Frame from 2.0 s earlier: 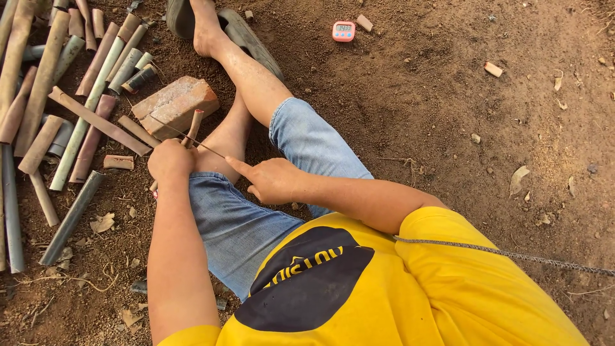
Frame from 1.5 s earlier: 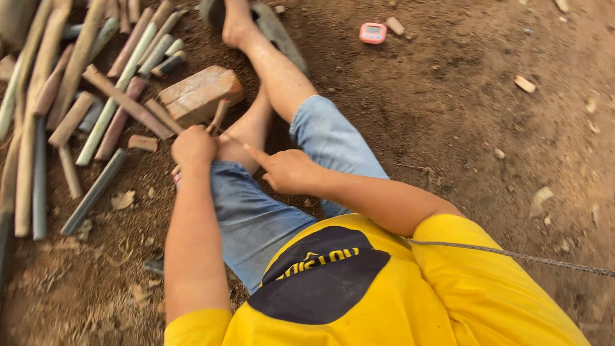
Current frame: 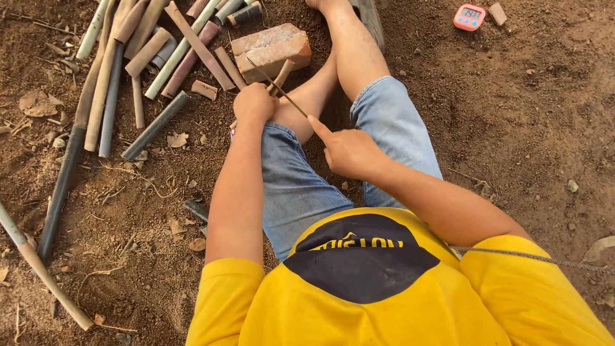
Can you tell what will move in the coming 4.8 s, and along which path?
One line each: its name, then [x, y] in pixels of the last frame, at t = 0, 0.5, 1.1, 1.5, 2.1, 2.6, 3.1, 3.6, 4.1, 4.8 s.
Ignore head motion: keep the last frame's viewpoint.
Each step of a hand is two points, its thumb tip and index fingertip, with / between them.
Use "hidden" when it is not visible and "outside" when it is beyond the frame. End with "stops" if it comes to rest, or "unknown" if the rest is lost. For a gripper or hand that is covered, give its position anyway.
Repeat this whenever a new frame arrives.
left hand: [268, 101]/[268, 99] [266, 100]/[269, 101] [269, 102]/[271, 102] [270, 103]/[272, 101] [273, 103]/[274, 100] [272, 103]/[271, 103] [267, 103]/[266, 103] [268, 103]/[262, 104] [266, 105]/[261, 105] [259, 105]/[256, 105]
right hand: [330, 147]/[315, 117] [332, 154]/[317, 123] [330, 161]/[317, 128] [320, 148]/[310, 116] [321, 156]/[313, 120] [326, 144]/[315, 116] [331, 140]/[316, 118] [325, 134]/[308, 109] [319, 144]/[306, 117] [328, 159]/[315, 128]

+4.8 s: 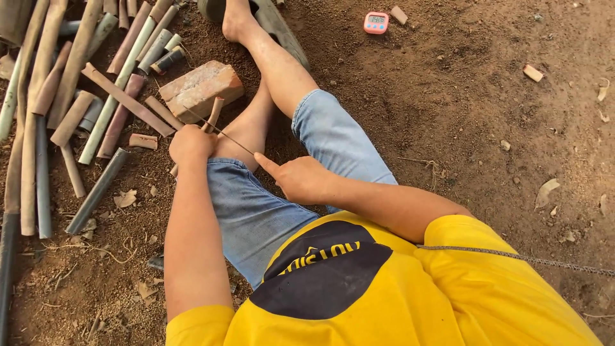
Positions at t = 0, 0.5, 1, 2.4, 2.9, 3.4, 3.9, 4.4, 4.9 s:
thin hacksaw blade: [225, 135] [229, 137] [221, 132] [220, 124] [212, 121] [230, 127] [236, 125] [221, 111] [228, 107]
short brown pipe piece: [207, 129] [206, 127] [208, 128] [208, 126] [201, 124] [209, 129] [218, 127] [223, 120] [209, 100]
left hand: [206, 140]/[203, 140] [206, 135]/[201, 132] [205, 139]/[204, 138] [213, 134]/[205, 137] [211, 127]/[200, 133] [221, 129]/[210, 132] [223, 126]/[215, 132] [227, 123]/[219, 128] [207, 105]/[209, 109]
right hand: [280, 180]/[260, 153] [278, 182]/[258, 154] [277, 168]/[256, 147] [269, 153]/[252, 132] [266, 161]/[249, 134] [275, 154]/[257, 137] [278, 158]/[259, 137] [276, 148]/[254, 127] [279, 136]/[271, 137]

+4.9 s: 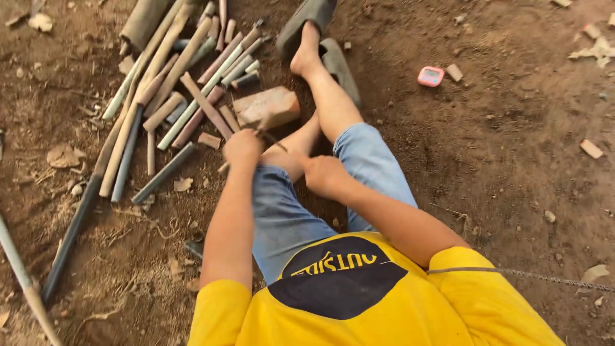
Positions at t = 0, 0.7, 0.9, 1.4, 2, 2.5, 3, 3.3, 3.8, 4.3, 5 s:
thin hacksaw blade: [269, 138] [268, 150] [266, 149] [265, 154] [267, 153] [268, 155] [271, 158] [272, 158] [272, 157] [275, 159] [271, 156]
short brown pipe piece: [255, 135] [248, 146] [269, 157] [260, 154] stops
left hand: [252, 138]/[254, 142] [248, 149]/[245, 156] [266, 159]/[264, 164] [254, 160]/[254, 165] [252, 159]/[253, 163] [258, 160]/[255, 162] stops
right hand: [308, 165]/[302, 166] [310, 177]/[297, 163] [303, 171]/[291, 159] [304, 178]/[292, 160] [304, 181]/[293, 165] [302, 196]/[297, 170] [297, 186]/[296, 175] [300, 180]/[298, 176] [300, 179]/[296, 182] [300, 181]/[297, 184] [297, 176]/[293, 180]

